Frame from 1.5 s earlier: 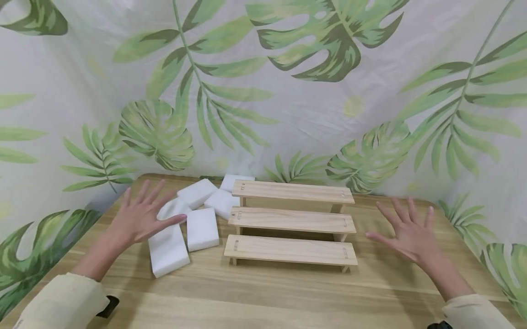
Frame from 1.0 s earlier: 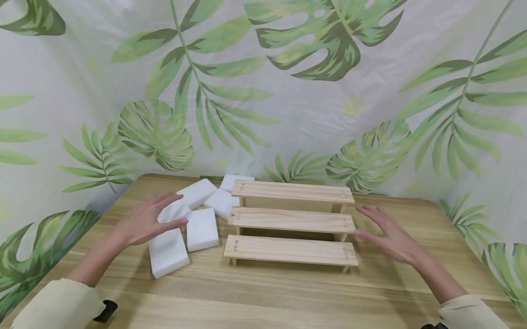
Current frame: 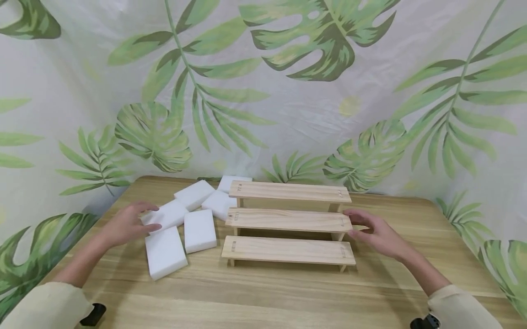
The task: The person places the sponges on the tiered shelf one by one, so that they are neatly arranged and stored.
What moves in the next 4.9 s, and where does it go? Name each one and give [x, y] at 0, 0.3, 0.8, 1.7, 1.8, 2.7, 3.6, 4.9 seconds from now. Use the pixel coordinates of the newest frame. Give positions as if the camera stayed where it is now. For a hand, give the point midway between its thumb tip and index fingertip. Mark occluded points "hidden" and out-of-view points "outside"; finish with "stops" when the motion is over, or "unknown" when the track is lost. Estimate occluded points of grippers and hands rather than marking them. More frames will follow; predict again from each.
white rectangular sponge: [166, 217] [165, 217] [165, 217] [159, 211] [160, 209] [187, 197] [203, 188] [234, 183]
left hand: [153, 218] [152, 221] [149, 223] [143, 214] [144, 212] [169, 200] [184, 190] [214, 185]

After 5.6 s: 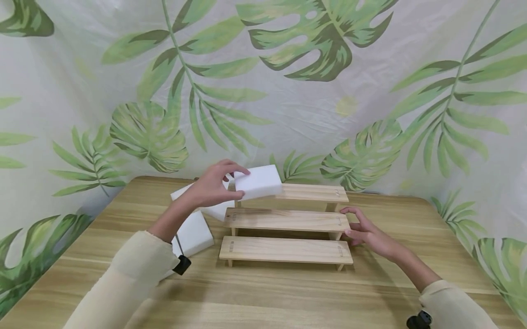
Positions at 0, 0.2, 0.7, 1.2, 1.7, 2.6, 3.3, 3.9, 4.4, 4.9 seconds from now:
white rectangular sponge: [258, 183] [266, 183] [281, 183] [288, 183] [302, 183] [313, 186] stops
left hand: [237, 184] [245, 184] [258, 186] [267, 185] [281, 185] [292, 186] [293, 186] [292, 185] [281, 182] [251, 184]

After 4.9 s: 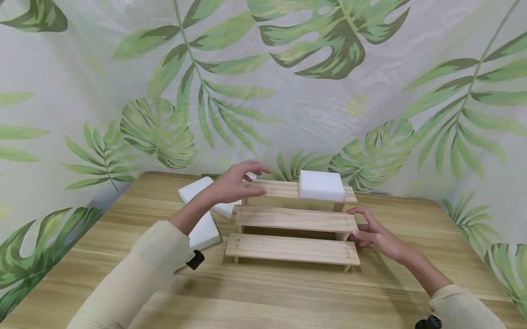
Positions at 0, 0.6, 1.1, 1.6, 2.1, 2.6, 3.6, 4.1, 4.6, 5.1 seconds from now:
white rectangular sponge: [168, 246] [168, 246] [168, 246] [168, 246] [173, 249] [171, 244] [169, 242] [160, 236] [176, 220] [190, 203]
left hand: [258, 182] [218, 195] [189, 211] [169, 225] [164, 227] [161, 226] [154, 232] [144, 228] [154, 217] [167, 206]

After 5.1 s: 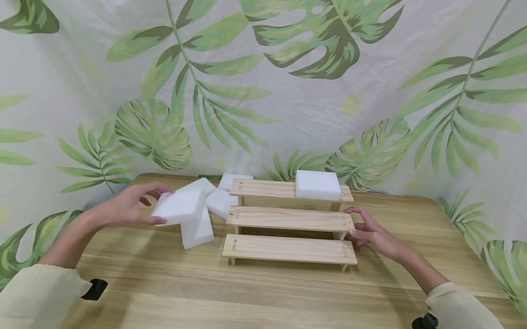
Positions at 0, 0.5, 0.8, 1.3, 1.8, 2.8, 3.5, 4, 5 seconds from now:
white rectangular sponge: [179, 207] [194, 196] [204, 193] [218, 189] [232, 185] [251, 182] [264, 179] [268, 181] [271, 182]
left hand: [162, 208] [177, 196] [186, 194] [200, 189] [213, 185] [232, 183] [246, 181] [250, 181] [253, 183]

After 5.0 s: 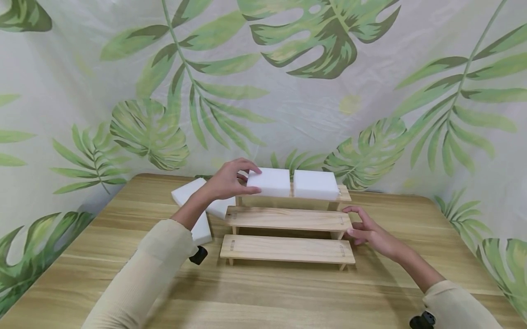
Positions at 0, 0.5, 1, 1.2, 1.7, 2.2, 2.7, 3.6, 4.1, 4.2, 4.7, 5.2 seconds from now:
white rectangular sponge: [203, 231] [203, 231] [203, 231] [203, 231] [203, 231] [203, 231] [203, 231] [188, 235] [187, 239] [187, 240] [185, 243] [182, 237]
left hand: [251, 183] [251, 182] [251, 182] [251, 182] [240, 182] [210, 189] [186, 217] [173, 230] [174, 232] [173, 233] [170, 235] [167, 230]

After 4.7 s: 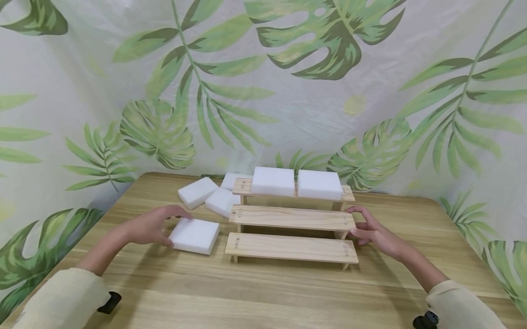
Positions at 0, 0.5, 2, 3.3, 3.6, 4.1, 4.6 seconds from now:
white rectangular sponge: [194, 236] [193, 227] [254, 218] [309, 221] [316, 222] [320, 222] [321, 220]
left hand: [176, 232] [174, 227] [232, 218] [284, 222] [291, 222] stops

